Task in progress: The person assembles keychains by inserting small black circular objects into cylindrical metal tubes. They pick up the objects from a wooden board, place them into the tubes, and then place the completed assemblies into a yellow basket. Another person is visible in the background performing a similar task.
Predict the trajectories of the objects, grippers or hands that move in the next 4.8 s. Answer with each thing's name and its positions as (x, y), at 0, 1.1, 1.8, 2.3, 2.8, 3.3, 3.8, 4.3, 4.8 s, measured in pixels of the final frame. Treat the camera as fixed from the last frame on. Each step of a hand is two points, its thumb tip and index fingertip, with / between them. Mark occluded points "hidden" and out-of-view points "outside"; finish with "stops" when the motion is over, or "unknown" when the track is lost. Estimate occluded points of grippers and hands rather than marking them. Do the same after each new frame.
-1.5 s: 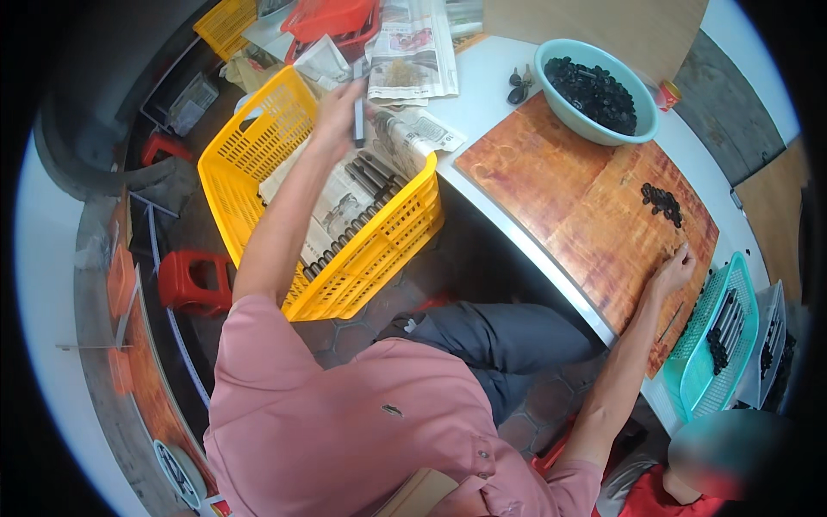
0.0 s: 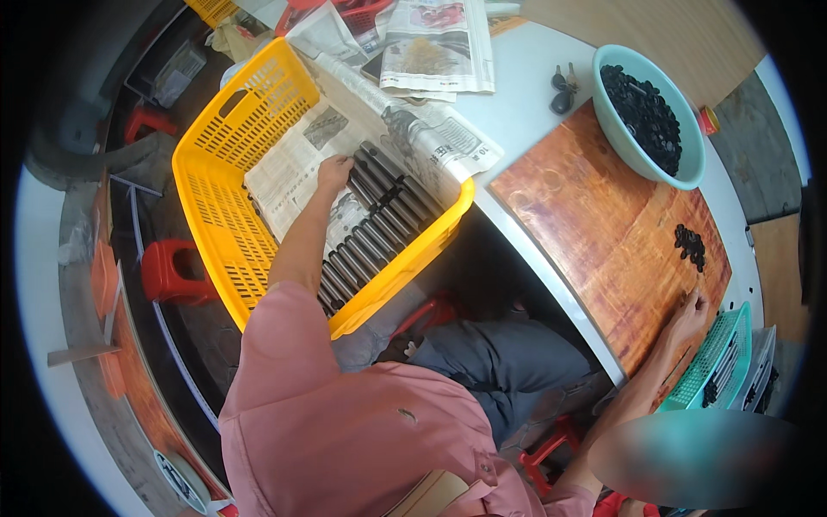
left hand: (354, 158)/(350, 159) (351, 158)/(348, 160) (350, 168)/(343, 162) (351, 165)/(343, 165) (357, 151)/(354, 151) (359, 150)/(354, 151) (366, 146)/(361, 145) (347, 140)/(343, 142) (299, 98)/(298, 96)
right hand: (698, 290)/(692, 294) (698, 290)/(692, 295) (696, 288)/(690, 293) (695, 288)/(690, 293) (694, 288)/(690, 292) (694, 288)/(689, 292) (694, 289)/(689, 293) (694, 294)/(689, 299) (683, 283)/(679, 286)

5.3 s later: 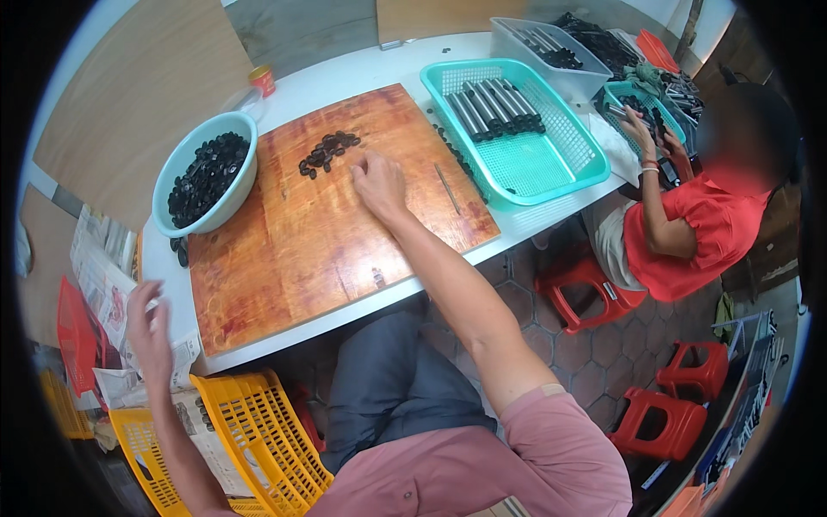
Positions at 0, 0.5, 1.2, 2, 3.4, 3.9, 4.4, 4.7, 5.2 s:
silver metal tube: (523, 103) (523, 103) (486, 72) (379, 166) (320, 201) (322, 202) (299, 197) stops
left hand: (163, 304)/(160, 284) (287, 236)/(273, 216) (296, 229)/(281, 212) (301, 237)/(284, 213) (322, 195)/(329, 184) (324, 195)/(331, 183) (288, 185)/(305, 174) stops
right hand: (358, 167)/(364, 167) (399, 105)/(403, 98) (485, 89)/(496, 91) (388, 197)/(395, 190) (374, 239)/(380, 238) (374, 241)/(379, 240) (356, 166)/(359, 160) (346, 171)/(343, 164) (364, 158)/(366, 157)

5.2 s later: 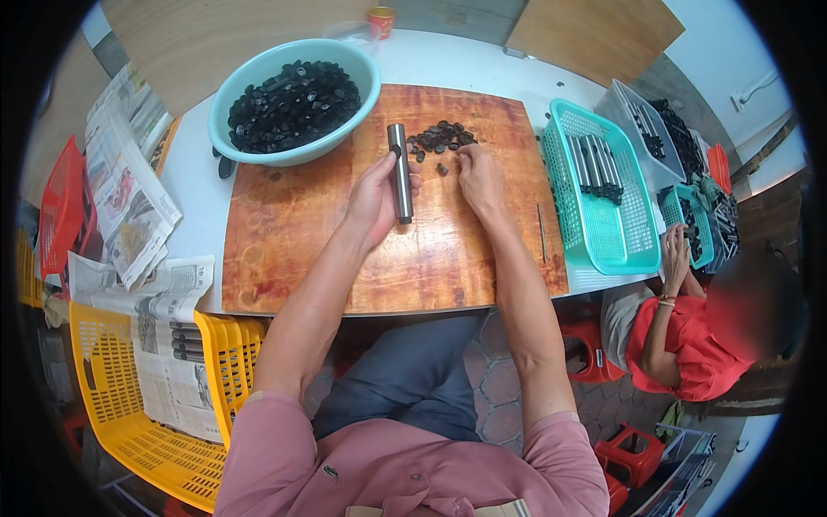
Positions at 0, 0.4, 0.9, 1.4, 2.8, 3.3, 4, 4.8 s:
silver metal tube: (401, 173) (402, 175) (408, 180) (408, 180) (416, 187) (408, 190) (400, 193) (413, 200)
small black oval button: (442, 169) (439, 170) (437, 170) (440, 170) (424, 167) (413, 174) hidden hidden
left hand: (391, 153)/(408, 147) (391, 157)/(408, 151) (400, 161)/(415, 160) (400, 162)/(414, 158) (414, 170)/(426, 155) (404, 163)/(420, 161) (395, 160)/(421, 167) (418, 177)/(433, 177)
right hand: (462, 157)/(461, 154) (439, 173)/(442, 164) (448, 163)/(449, 157) (440, 173)/(452, 166) (428, 175)/(432, 162) (415, 183)/(422, 159) (434, 168)/(440, 154) (449, 155)/(447, 151)

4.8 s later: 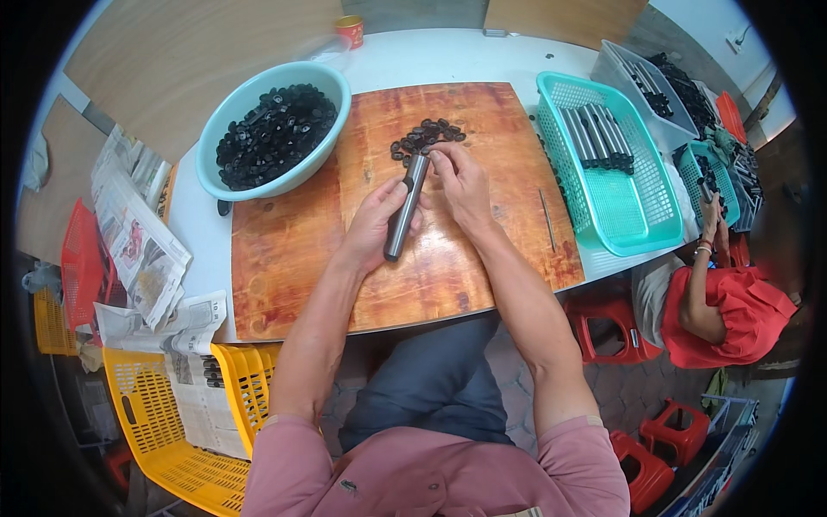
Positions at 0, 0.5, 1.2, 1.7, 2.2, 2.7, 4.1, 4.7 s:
silver metal tube: (406, 207) (407, 211) (420, 203) (422, 204) (415, 219) (428, 230) (234, 387) (250, 381)
left hand: (404, 183)/(421, 180) (415, 194)/(427, 182) (432, 225)/(436, 204) (436, 229)/(437, 210) (435, 229)/(433, 214) (441, 236)/(436, 219) (213, 386)/(210, 394) (228, 380)/(222, 382)
right hand: (435, 153)/(434, 149) (435, 158)/(431, 157) (452, 206)/(444, 195) (453, 212)/(448, 203) (427, 165)/(436, 162) (436, 157)/(442, 166) (462, 138)/(468, 156) (470, 149)/(468, 152)

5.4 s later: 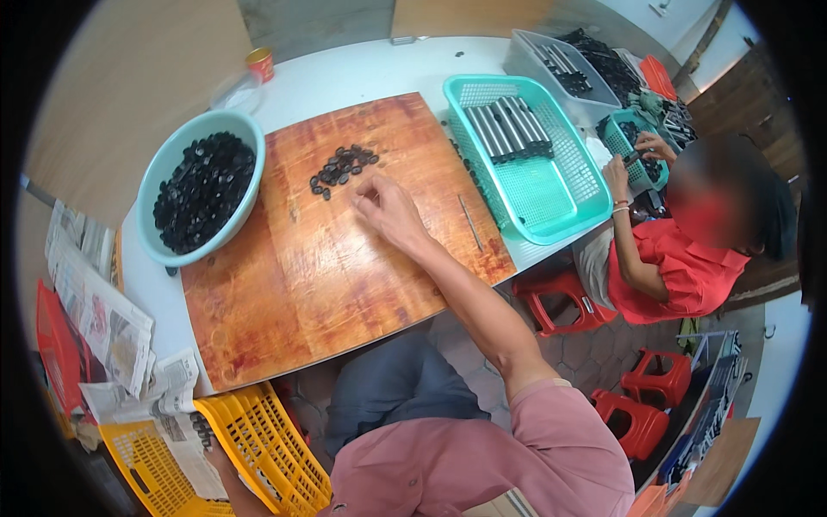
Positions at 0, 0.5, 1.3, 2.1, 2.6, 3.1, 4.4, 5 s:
silver metal tube: (531, 123) (528, 122) (506, 89) (360, 200) (325, 218) (324, 218) (337, 212) (323, 210)
right hand: (359, 195)/(365, 196) (522, 138)/(523, 135) (514, 107)/(507, 116) (374, 229)/(369, 224) (367, 245)/(365, 239) (368, 248)/(365, 239) (375, 249)/(372, 241) (376, 249)/(373, 241)

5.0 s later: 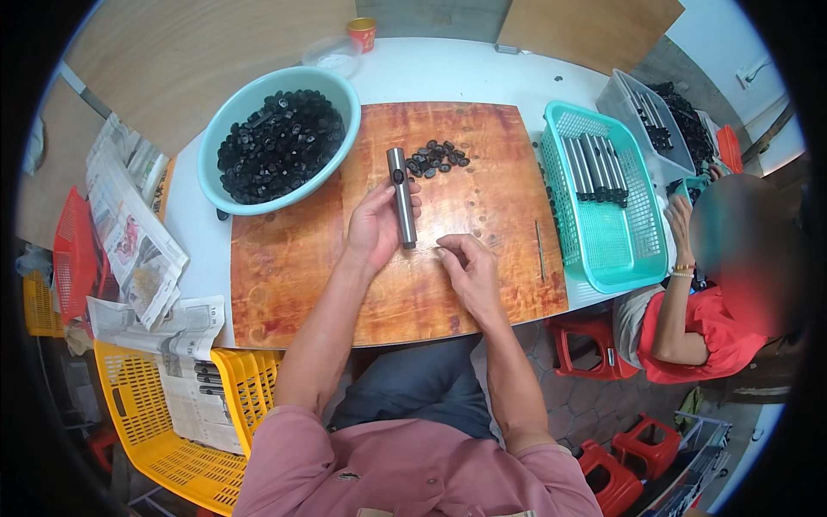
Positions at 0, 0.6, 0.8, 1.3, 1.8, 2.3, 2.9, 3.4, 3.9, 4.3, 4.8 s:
silver metal tube: (402, 198) (383, 189) (387, 193) (396, 197) (390, 195) (402, 201) (420, 219) (428, 218) (432, 219) (428, 220) (432, 226)
small pile of black oval buttons: (437, 159) (437, 159) (415, 169) (427, 192) (420, 193) (440, 188) stops
left hand: (392, 185)/(406, 174) (365, 170)/(382, 163) (372, 172)/(387, 168) (383, 174)/(401, 174) (374, 174)/(392, 170) (390, 177)/(405, 182) (417, 191)/(434, 194) (423, 201)/(437, 192) stops
right hand: (444, 251)/(443, 242) (447, 143)/(452, 127) (422, 153)/(423, 141) (441, 172)/(437, 161) (416, 163)/(412, 161) (478, 192)/(480, 189) (484, 215)/(491, 203) (487, 215)/(494, 206) (494, 213)/(501, 204) (545, 249)/(549, 253) (525, 243)/(526, 233)

